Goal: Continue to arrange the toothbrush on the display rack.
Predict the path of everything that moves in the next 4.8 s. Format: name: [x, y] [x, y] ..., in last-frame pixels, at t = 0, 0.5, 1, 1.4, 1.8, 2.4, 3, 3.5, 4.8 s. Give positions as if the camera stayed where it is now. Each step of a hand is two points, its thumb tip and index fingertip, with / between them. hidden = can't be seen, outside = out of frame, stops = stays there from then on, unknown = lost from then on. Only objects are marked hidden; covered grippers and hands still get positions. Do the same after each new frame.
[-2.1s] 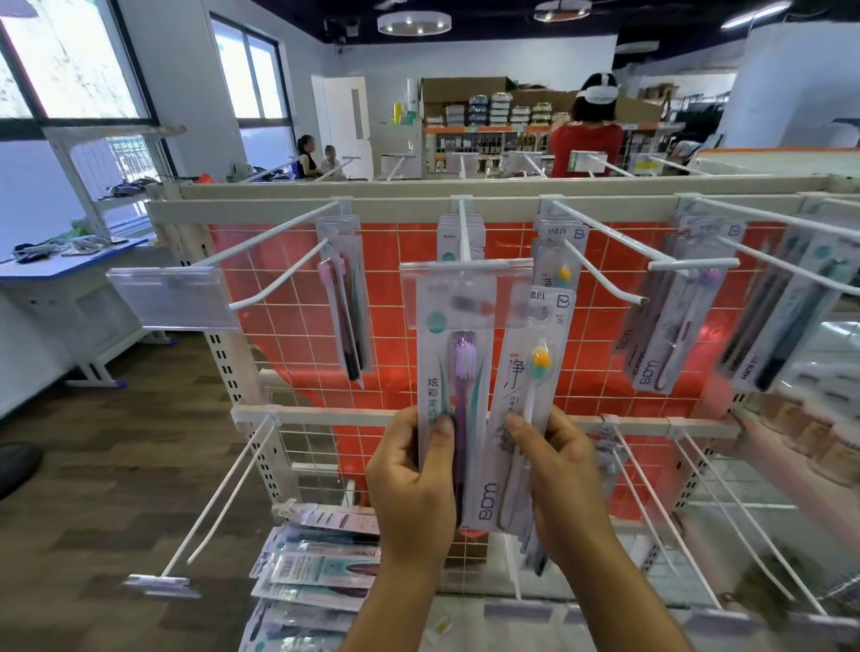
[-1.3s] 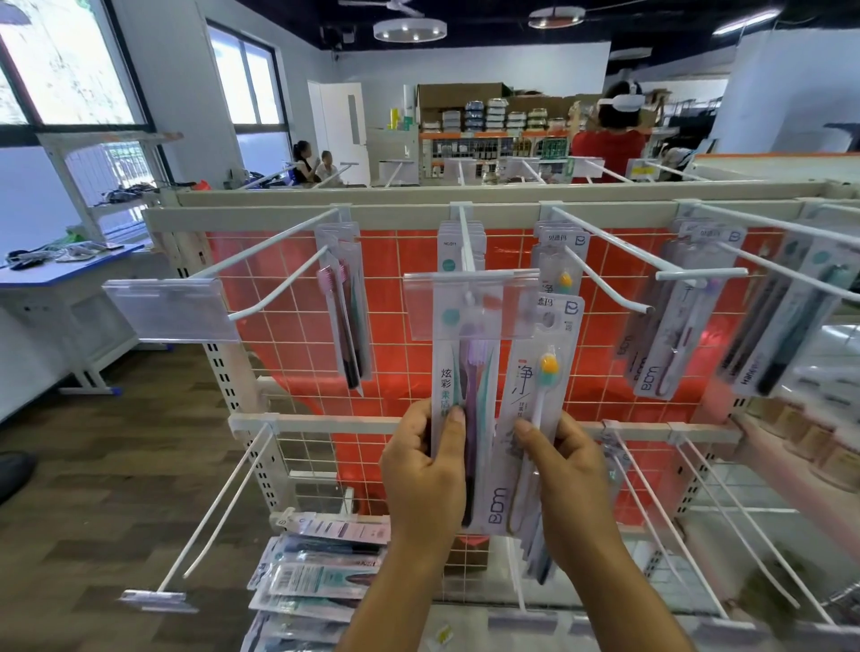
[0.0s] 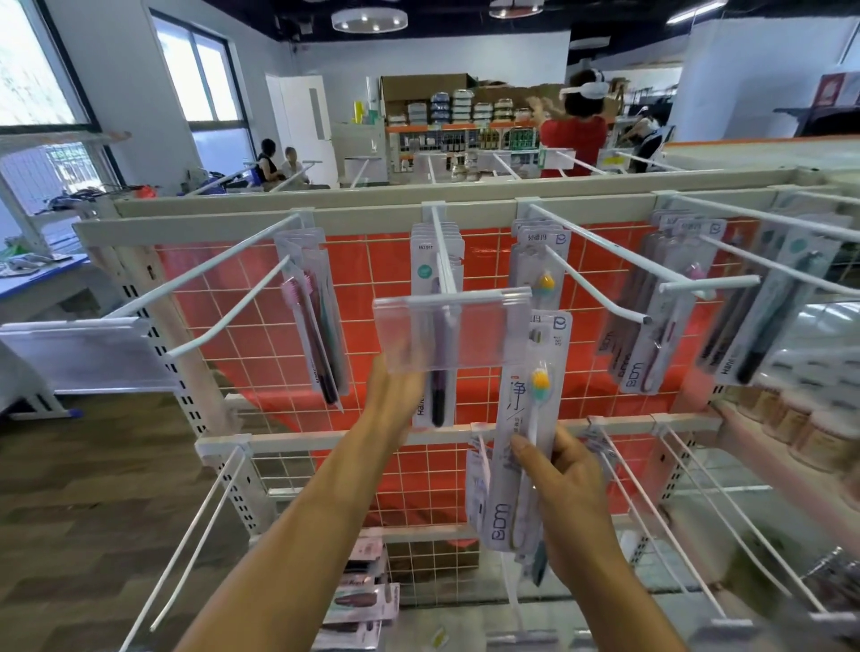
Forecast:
yellow-bristled white toothbrush pack: [527, 430] [552, 484] [587, 502] [613, 495] [643, 472] [629, 442] [629, 428] [639, 427] [540, 320]
left hand: [432, 332]/[439, 350] [441, 410]/[439, 416] [510, 482]/[527, 495] [560, 442]/[581, 443] [597, 520]/[587, 456] [615, 498]/[598, 462] [598, 475]/[594, 447] [603, 482]/[595, 459] [496, 506]/[507, 493]
right hand: [510, 434]/[503, 422] [536, 453]/[526, 440] [565, 458]/[555, 453] [583, 454]/[576, 441] [634, 455]/[615, 431] [621, 457]/[613, 448] [646, 449]/[615, 432] [652, 449]/[621, 431] [546, 336]/[538, 342]

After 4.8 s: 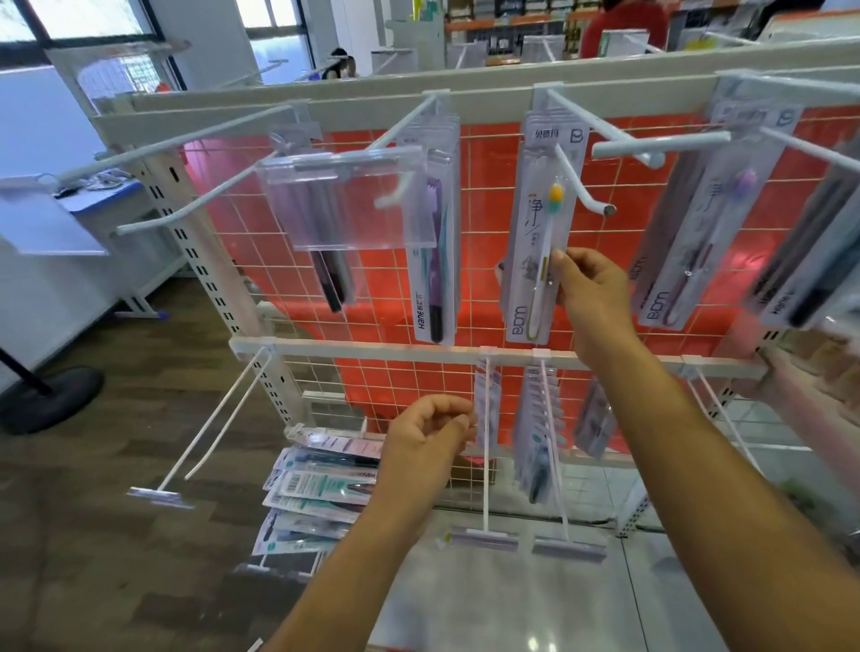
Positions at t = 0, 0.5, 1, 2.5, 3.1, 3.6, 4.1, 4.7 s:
yellow-bristled white toothbrush pack: [542, 231] [542, 249] stops
pink toothbrush pack: hidden hidden hidden [318, 484] [327, 479] [347, 468] [357, 493] [362, 472]
left hand: [465, 416]/[476, 405] [478, 440]/[488, 432] [426, 465]/[435, 458] [311, 524]/[317, 501] [321, 516]/[327, 490] [315, 509]/[321, 498] [323, 503]/[334, 488] [333, 495]/[336, 493]
right hand: [552, 252]/[541, 258] [569, 332]/[567, 331] [465, 427]/[460, 429] [342, 505]/[355, 465] [352, 500]/[363, 476] [382, 497]/[377, 480] [381, 495]/[388, 503] [366, 418]/[368, 448]

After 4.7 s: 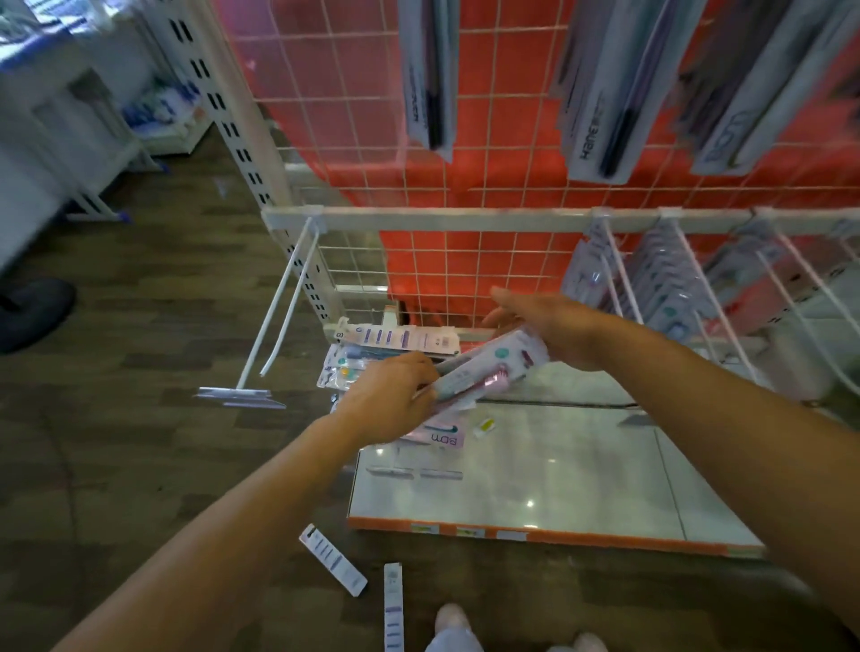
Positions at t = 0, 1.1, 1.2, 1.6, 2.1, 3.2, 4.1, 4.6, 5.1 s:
pink toothbrush pack: [464, 386] [645, 283] [675, 275] [770, 245] outside outside [776, 290] [689, 288] [593, 292]
pink toothbrush pack: [492, 356] [693, 303] [731, 295] outside outside outside outside [769, 306] [678, 303]
left hand: [443, 387]/[439, 385] [620, 280]/[636, 284] [643, 270]/[658, 275] [756, 234]/[762, 229] outside outside [816, 313]/[780, 268] [710, 318]/[712, 289] [630, 307]/[608, 295]
right hand: [485, 293]/[482, 331] [652, 316]/[638, 282] [676, 310]/[672, 276] [789, 272]/[787, 232] outside outside [823, 369]/[804, 292] [722, 339]/[708, 287] [650, 311]/[626, 279]

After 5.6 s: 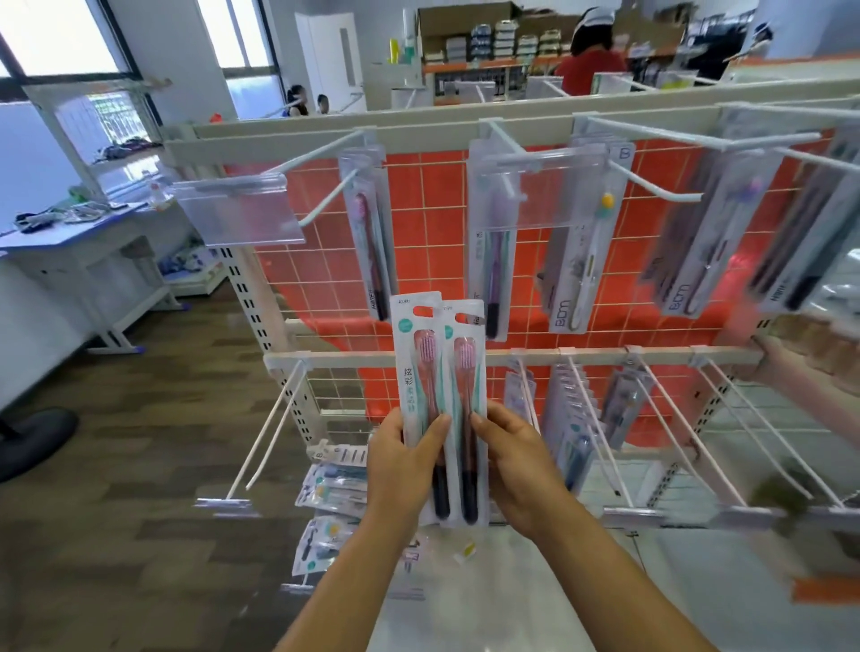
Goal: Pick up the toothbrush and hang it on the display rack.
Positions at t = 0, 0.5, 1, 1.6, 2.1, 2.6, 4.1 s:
pink toothbrush pack: [423, 406] [384, 373] [354, 387] [323, 375] [306, 361] [305, 333] [317, 327]
pink toothbrush pack: [466, 410] [437, 376] [412, 383] [424, 361] [427, 353] [429, 345] [417, 340]
left hand: [448, 415]/[440, 404] [410, 379]/[414, 370] [372, 397]/[385, 380] [346, 390]/[363, 368] [324, 364]/[335, 359] [326, 344]/[333, 336] [328, 330]/[338, 336]
right hand: [469, 412]/[450, 399] [450, 395]/[432, 367] [421, 434]/[418, 386] [427, 421]/[430, 373] [431, 411]/[433, 364] [432, 400]/[435, 357] [419, 396]/[421, 356]

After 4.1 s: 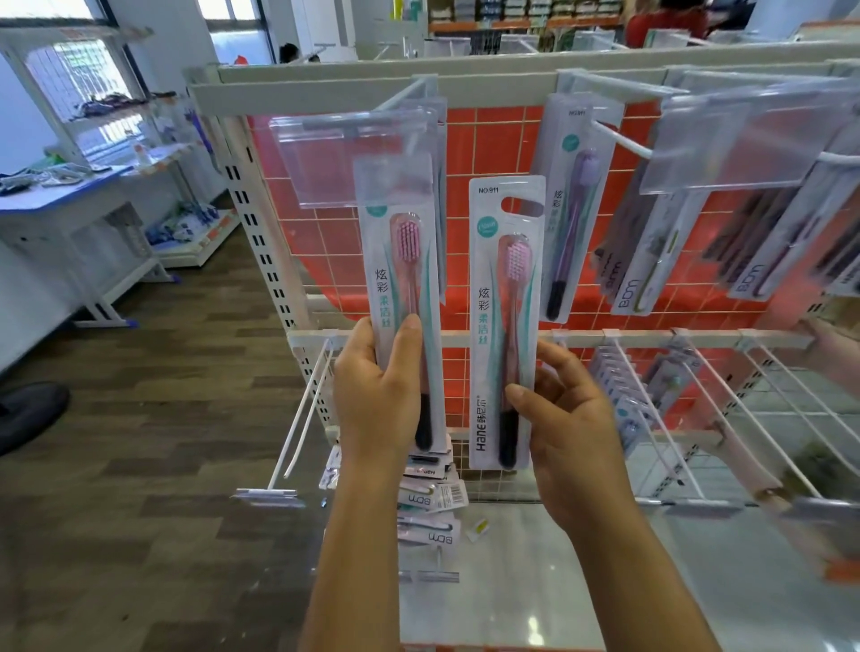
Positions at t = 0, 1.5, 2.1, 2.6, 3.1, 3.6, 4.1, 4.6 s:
pink toothbrush pack: [404, 307] [428, 214] [428, 214] [428, 214] [428, 214] [428, 214] [428, 214] hidden
pink toothbrush pack: [505, 323] [514, 332] [500, 320] [439, 296] [410, 303] [407, 305] [416, 259] [423, 231]
left hand: [410, 309]/[420, 316] [414, 265]/[389, 266] [481, 313]/[505, 308] [427, 270]/[450, 293] [388, 278]/[414, 300] [383, 272]/[411, 302] [398, 224]/[409, 256] [404, 197]/[418, 224]
right hand: [506, 385]/[513, 340] [518, 370]/[521, 337] [506, 363]/[504, 333] [491, 365]/[488, 348] [491, 366]/[481, 347] [480, 368]/[470, 350] [473, 373]/[471, 359] [448, 410]/[441, 400]

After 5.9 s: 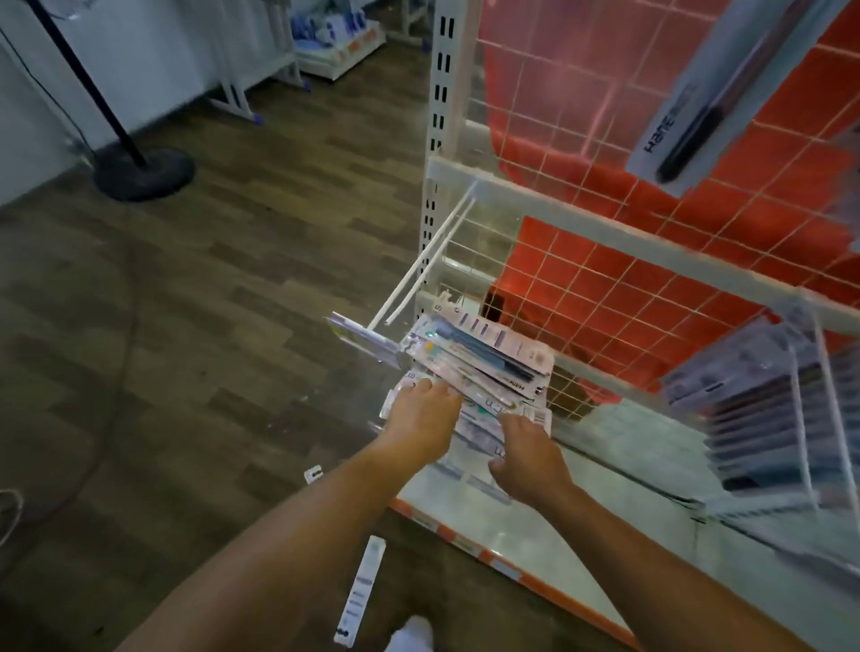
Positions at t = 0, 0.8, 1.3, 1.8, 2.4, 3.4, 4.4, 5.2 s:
blue toothbrush pack: hidden hidden [446, 439] [444, 443] [493, 408] [565, 372] [745, 337] [805, 347]
yellow-bristled teal toothbrush pack: [470, 428] [470, 428] [458, 430] [459, 435] [518, 425] [609, 379] [830, 375] outside
left hand: [441, 421]/[449, 396] [440, 427]/[453, 391] [434, 444]/[444, 396] [434, 449]/[427, 398] [483, 405]/[492, 423] [596, 373]/[583, 366] [771, 357]/[748, 334] [842, 410]/[817, 358]
right hand: [490, 453]/[495, 413] [475, 439]/[475, 416] [475, 454]/[475, 427] [468, 470]/[477, 436] [488, 449]/[511, 428] [631, 365]/[610, 372] [842, 392]/[845, 371] outside

